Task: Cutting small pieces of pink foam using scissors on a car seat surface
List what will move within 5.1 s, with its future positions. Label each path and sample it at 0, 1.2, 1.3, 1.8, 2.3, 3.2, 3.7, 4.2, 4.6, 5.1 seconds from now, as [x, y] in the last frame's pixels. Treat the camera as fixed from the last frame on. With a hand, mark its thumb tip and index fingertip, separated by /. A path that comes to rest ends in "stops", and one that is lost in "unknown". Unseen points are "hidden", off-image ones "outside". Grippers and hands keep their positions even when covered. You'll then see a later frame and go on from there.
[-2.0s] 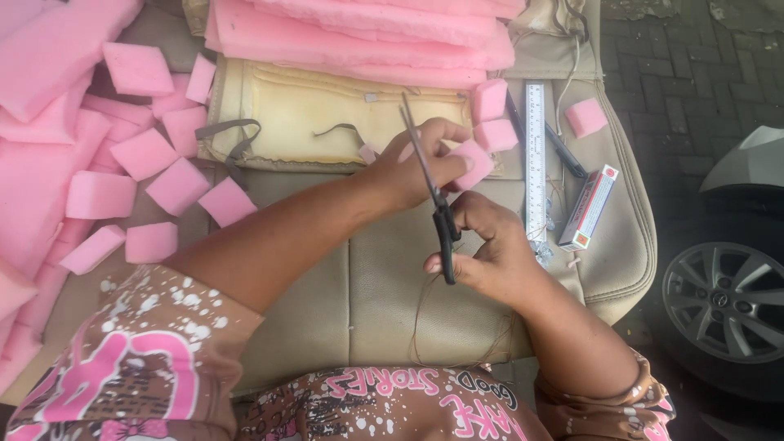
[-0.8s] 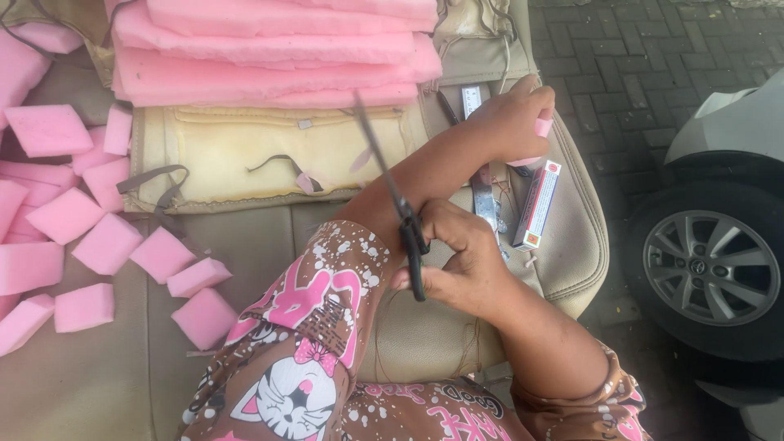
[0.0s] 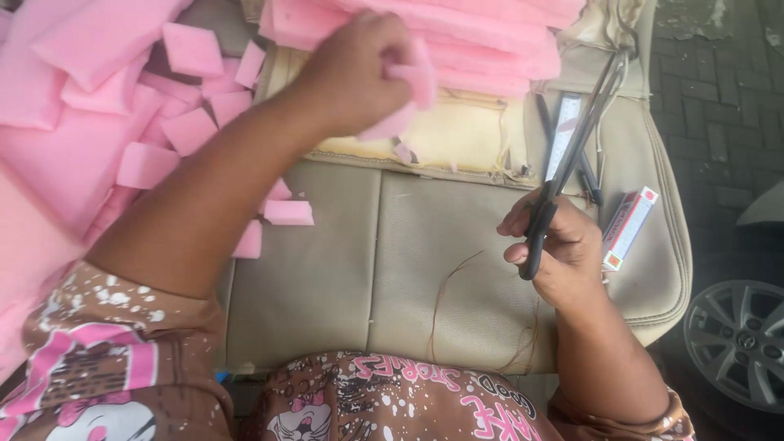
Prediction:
black-handled scissors: [557, 184] [481, 185] [477, 181] [452, 191] [447, 203] [448, 196] [440, 196] [465, 188] [466, 190] [446, 194]
handful of pink foam cubes: [407, 92] [219, 78] stops
pink foam cube: hidden [397, 180] [410, 171] [386, 146] [390, 149] [387, 149] [397, 172] [393, 167] [378, 140] [380, 155]
pink foam cube: hidden [398, 206] [394, 204] [377, 189] stops
left hand: [402, 83]/[410, 63] [410, 220]/[427, 188] [424, 187]/[438, 150] [402, 156]/[395, 129] [407, 167]/[397, 134] [398, 162]/[391, 134] [411, 184]/[406, 162] [405, 174]/[409, 144] [386, 137]/[383, 111] [398, 155]/[398, 118]
right hand: [505, 252]/[516, 235] [455, 241]/[472, 211] [457, 238]/[470, 207] [447, 248]/[471, 225] [439, 257]/[464, 228] [447, 238]/[470, 240] [433, 249]/[461, 237] [453, 238]/[470, 237] [452, 238]/[464, 234] [438, 247]/[472, 223]

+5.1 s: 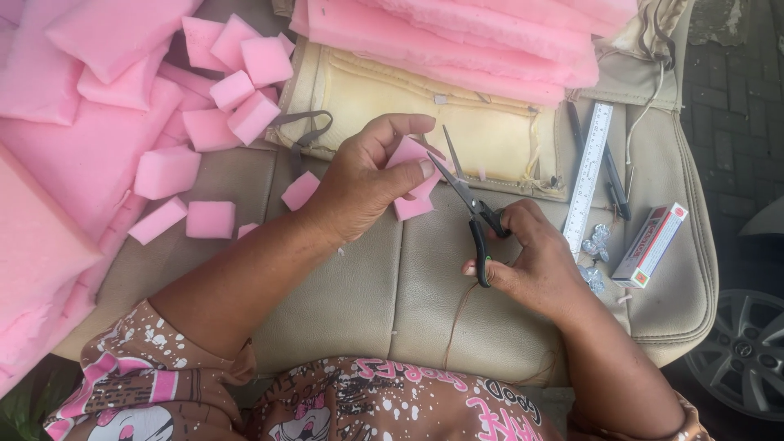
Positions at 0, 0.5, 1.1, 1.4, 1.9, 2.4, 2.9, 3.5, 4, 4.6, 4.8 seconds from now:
black-handled scissors: [473, 206] [468, 208] [466, 209] [464, 209] [496, 196] [488, 202] [479, 205] [465, 218] [453, 227] [442, 227] [439, 227]
pink foam cube: [413, 167] [411, 167] [423, 180] [421, 180] [404, 196] [320, 48] [254, 11] stops
pink foam cube: [413, 205] [413, 205] hidden hidden hidden [303, 89] [227, 92] stops
pink foam cube: [300, 191] [300, 191] [300, 191] [300, 191] [300, 191] [300, 191] [319, 202] [383, 158] [400, 184] [400, 191] [404, 195]
left hand: [433, 167]/[432, 128] [421, 173]/[425, 133] [425, 165]/[439, 149] [424, 165]/[437, 152] [429, 208]/[406, 202] [321, 84]/[306, 14] [314, 219]/[314, 182] [399, 177]/[398, 148] [409, 209]/[414, 190] [409, 214]/[415, 197] [410, 220]/[417, 207]
right hand: [464, 261]/[497, 236] [469, 251]/[496, 243] [459, 265]/[489, 240] [457, 260]/[488, 241] [477, 246]/[494, 242] [472, 258]/[494, 252] [465, 252]/[490, 247] [459, 273]/[486, 252] [450, 285]/[481, 249] [445, 276]/[480, 262] [441, 280]/[475, 261]

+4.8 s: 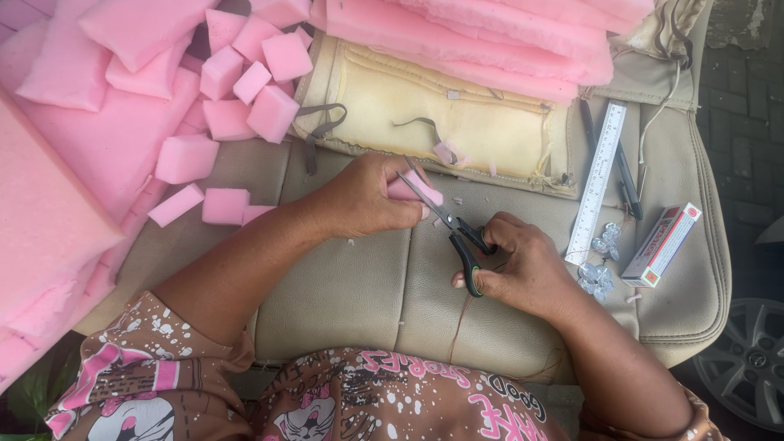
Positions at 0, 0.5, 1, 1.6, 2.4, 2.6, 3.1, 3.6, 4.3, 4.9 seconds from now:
black-handled scissors: [450, 222] [489, 206] [472, 213] [459, 217] [454, 216] [452, 216] [479, 201] [463, 207] [472, 198] [467, 206]
pink foam cube: [415, 189] [416, 195] [411, 178] [412, 176] [416, 190] [424, 197] [351, 106] [198, 24] stops
larger pink foam cube: [186, 159] [186, 159] [186, 159] [186, 159] [186, 159] [186, 159] [186, 159] [199, 161] [426, 155] [412, 155]
left hand: [421, 214]/[428, 201] [408, 206]/[429, 187] [404, 183]/[419, 161] [423, 191]/[424, 169] [424, 201]/[425, 183] [429, 211]/[432, 190] [341, 124]/[355, 82] [199, 133]/[159, 108] [429, 155]/[424, 125] [422, 168]/[413, 134]
right hand: [450, 274]/[484, 256] [476, 262]/[495, 252] [468, 267]/[486, 244] [456, 269]/[483, 248] [452, 262]/[482, 256] [448, 268]/[478, 254] [467, 254]/[490, 252] [462, 262]/[493, 253] [463, 257]/[488, 237] [463, 263]/[490, 234]

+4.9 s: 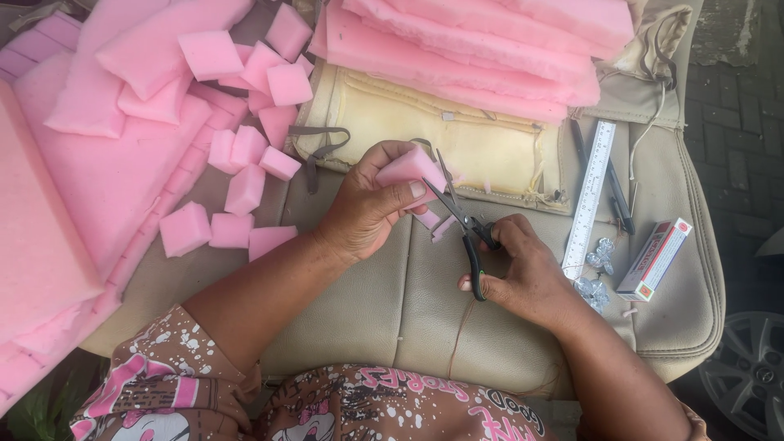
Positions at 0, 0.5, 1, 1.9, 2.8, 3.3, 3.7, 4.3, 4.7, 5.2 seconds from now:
black-handled scissors: [466, 223] [463, 229] [456, 224] [483, 223] [462, 224] [459, 226] [457, 226] [463, 223] [461, 226] [499, 207]
larger pink foam cube: [412, 175] [413, 178] [417, 184] [426, 188] [407, 170] [408, 174] [401, 175] [414, 183] [418, 189] [440, 256]
small pink foam scraps: [435, 224] [435, 224] [435, 224] [435, 224] [435, 224] [435, 224] [435, 224] [435, 224] [435, 224] [457, 230]
left hand: [421, 188]/[412, 155] [427, 194]/[418, 160] [432, 203]/[427, 174] [417, 191]/[427, 159] [423, 191]/[413, 151] [428, 197]/[418, 153] [427, 198]/[421, 150] [430, 205]/[425, 163] [433, 212]/[431, 171] [428, 266]/[445, 245]
right hand: [462, 279]/[488, 250] [454, 282]/[483, 259] [452, 277]/[483, 273] [473, 279]/[492, 263] [460, 283]/[485, 256] [456, 282]/[482, 257] [456, 275]/[485, 265] [459, 270]/[485, 274] [453, 280]/[477, 268] [482, 252]/[498, 253]

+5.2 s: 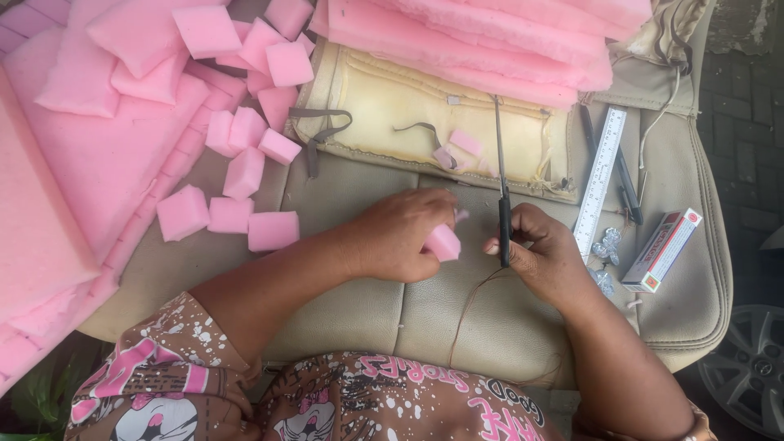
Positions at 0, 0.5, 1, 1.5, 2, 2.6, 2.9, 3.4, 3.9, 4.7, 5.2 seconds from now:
black-handled scissors: [503, 194] [533, 179] [546, 171] [566, 163] [559, 163] [548, 171] [548, 170] [579, 159] [559, 163] [577, 147] [593, 144]
larger pink foam cube: [442, 243] [474, 200] [480, 244] [472, 300] [465, 317] [457, 331] [430, 269] [498, 260] [333, 129] [332, 104] [332, 104]
small pink foam scraps: [461, 217] [471, 280] [477, 286] [498, 344] stops
left hand: [430, 252]/[448, 232] [468, 216]/[482, 197] [473, 262]/[489, 236] [459, 305]/[472, 293] [453, 321]/[472, 310] [439, 344]/[453, 320] [419, 283]/[424, 251] [490, 271]/[499, 242] [338, 159]/[320, 108] outside/[581, 390] [538, 338]/[536, 334]
right hand: [486, 240]/[501, 240] [506, 224]/[516, 226] [511, 213]/[517, 217] [527, 205]/[530, 210] [522, 209]/[527, 212] [512, 216]/[517, 218] [514, 214]/[518, 218] [537, 199]/[536, 206] [523, 207]/[521, 213] [546, 194]/[533, 202] [566, 182]/[542, 197]

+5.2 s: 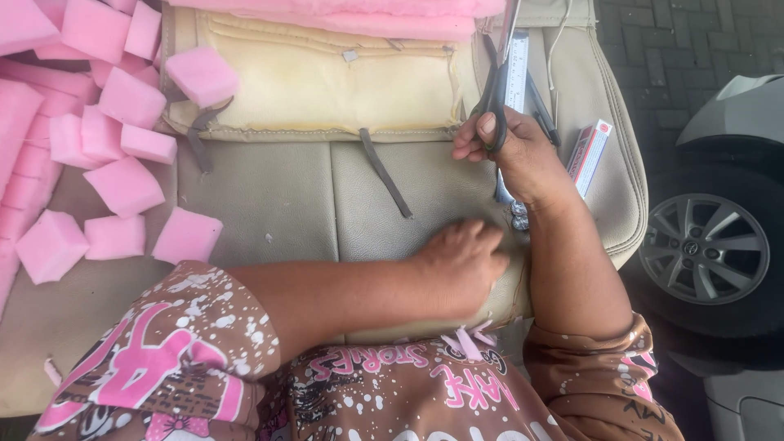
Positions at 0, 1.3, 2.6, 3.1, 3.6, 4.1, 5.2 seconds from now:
black-handled scissors: [500, 67] [573, 63] [501, 90] [656, 28] [619, 26] [583, 47] [604, 33]
thin brown thread: hidden [471, 229] [445, 117] [439, 104] stops
left hand: [488, 276]/[487, 273] [423, 82]/[418, 96] [429, 83]/[446, 90] [378, 68]/[397, 48] [463, 338]/[475, 283] [419, 138]/[415, 148] [449, 194]/[454, 146]
right hand: [480, 113]/[464, 136] [579, 154]/[497, 146] [520, 178]/[461, 178] [591, 77]/[592, 106] [560, 78]/[562, 70] [528, 93]/[530, 87] [558, 91]/[541, 95]

